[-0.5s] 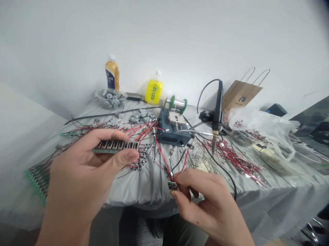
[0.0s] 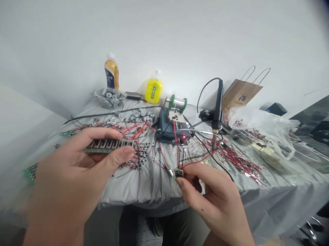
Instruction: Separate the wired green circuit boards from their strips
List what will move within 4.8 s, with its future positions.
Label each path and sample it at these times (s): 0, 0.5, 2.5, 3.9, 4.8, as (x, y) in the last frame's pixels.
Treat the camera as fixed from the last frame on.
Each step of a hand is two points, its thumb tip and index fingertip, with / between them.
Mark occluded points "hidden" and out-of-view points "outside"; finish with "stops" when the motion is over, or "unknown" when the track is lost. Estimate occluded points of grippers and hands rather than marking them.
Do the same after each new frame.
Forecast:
strip of wired green circuit boards: (125, 148) (134, 151) (151, 173) (135, 159) (129, 152)
small wired green circuit board: hidden hidden (174, 174) (185, 160) (169, 176)
right hand: (178, 178)/(180, 184) (159, 173)/(159, 167) (177, 178)/(170, 187) (182, 162)/(181, 171) (166, 180)/(171, 191)

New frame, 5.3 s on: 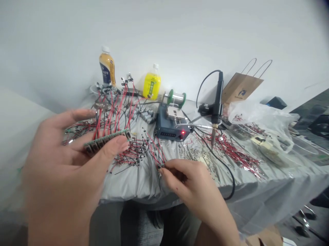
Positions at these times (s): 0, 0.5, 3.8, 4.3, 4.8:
strip of wired green circuit boards: (108, 141) (141, 157) hidden (136, 151) (152, 161)
left hand: (128, 135)/(94, 109) (149, 153)/(135, 126) unknown
right hand: (162, 170)/(167, 183) (151, 169)/(151, 167) (180, 161)/(176, 174) (155, 167)/(160, 164) (167, 165)/(166, 165)

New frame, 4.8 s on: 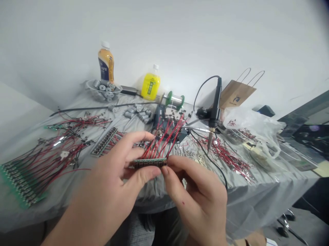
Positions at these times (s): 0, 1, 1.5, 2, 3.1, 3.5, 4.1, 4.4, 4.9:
strip of wired green circuit boards: (150, 163) (148, 167) (149, 166) (149, 166) (140, 163) (139, 162) (149, 167) (150, 169) (151, 170)
small wired green circuit board: hidden hidden hidden hidden (167, 161) (173, 158) (165, 166) (167, 166) (171, 167)
left hand: (159, 161)/(153, 140) (146, 164)/(147, 141) (147, 165)/(151, 142) (150, 163)/(150, 141) (147, 159)/(145, 136) (146, 159)/(142, 136) (152, 168)/(149, 139) (153, 171)/(150, 139) (147, 165)/(153, 140)
right hand: (165, 167)/(163, 167) (167, 170)/(160, 177) (167, 170)/(161, 176) (166, 168)/(160, 171) (172, 164)/(163, 162) (177, 161)/(169, 159) (162, 171)/(156, 174) (165, 170)/(157, 177) (166, 171)/(160, 180)

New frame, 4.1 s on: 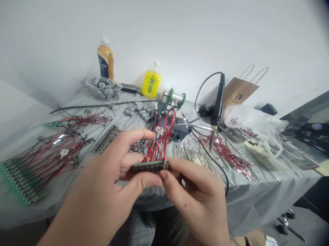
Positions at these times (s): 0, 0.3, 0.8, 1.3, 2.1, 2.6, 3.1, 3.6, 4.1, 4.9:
strip of wired green circuit boards: (150, 166) (151, 168) (152, 169) (153, 165) (157, 168) (157, 169) (162, 164) (162, 167) (166, 173) (166, 169)
left hand: (153, 167)/(150, 138) (153, 170)/(150, 137) (148, 164)/(154, 138) (148, 162)/(151, 135) (151, 162)/(154, 134) (144, 164)/(150, 136) (152, 165)/(157, 141) (149, 166)/(155, 141) (149, 171)/(158, 150) (143, 163)/(150, 140)
right hand: (164, 170)/(157, 173) (166, 169)/(158, 176) (167, 170)/(162, 179) (162, 170)/(156, 179) (167, 170)/(160, 169) (160, 172)/(158, 176) (165, 166)/(161, 166) (165, 171)/(163, 173) (167, 175)/(168, 180) (161, 173)/(171, 188)

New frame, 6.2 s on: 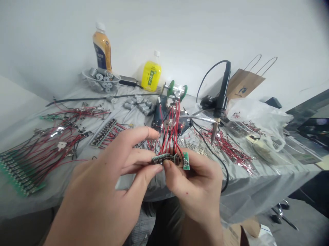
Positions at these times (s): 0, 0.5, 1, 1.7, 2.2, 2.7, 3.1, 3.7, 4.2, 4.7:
strip of wired green circuit boards: (167, 159) (167, 160) (168, 160) (170, 159) (168, 158) (166, 154) (166, 152) (163, 150) (163, 149) (158, 150)
left hand: (146, 160)/(149, 134) (145, 157)/(152, 135) (141, 158)/(144, 135) (146, 160)/(158, 135) (149, 161)/(151, 136) (150, 158)/(154, 138) (149, 159)/(154, 141) (145, 158)/(149, 143) (149, 156)/(152, 136) (145, 157)/(153, 143)
right hand: (165, 163)/(166, 172) (159, 164)/(174, 181) (159, 166)/(169, 182) (165, 162)/(183, 182) (164, 162)/(184, 183) (163, 160)/(183, 178) (162, 158)/(181, 176) (159, 155)/(176, 173) (162, 154)/(177, 170) (160, 158)/(165, 169)

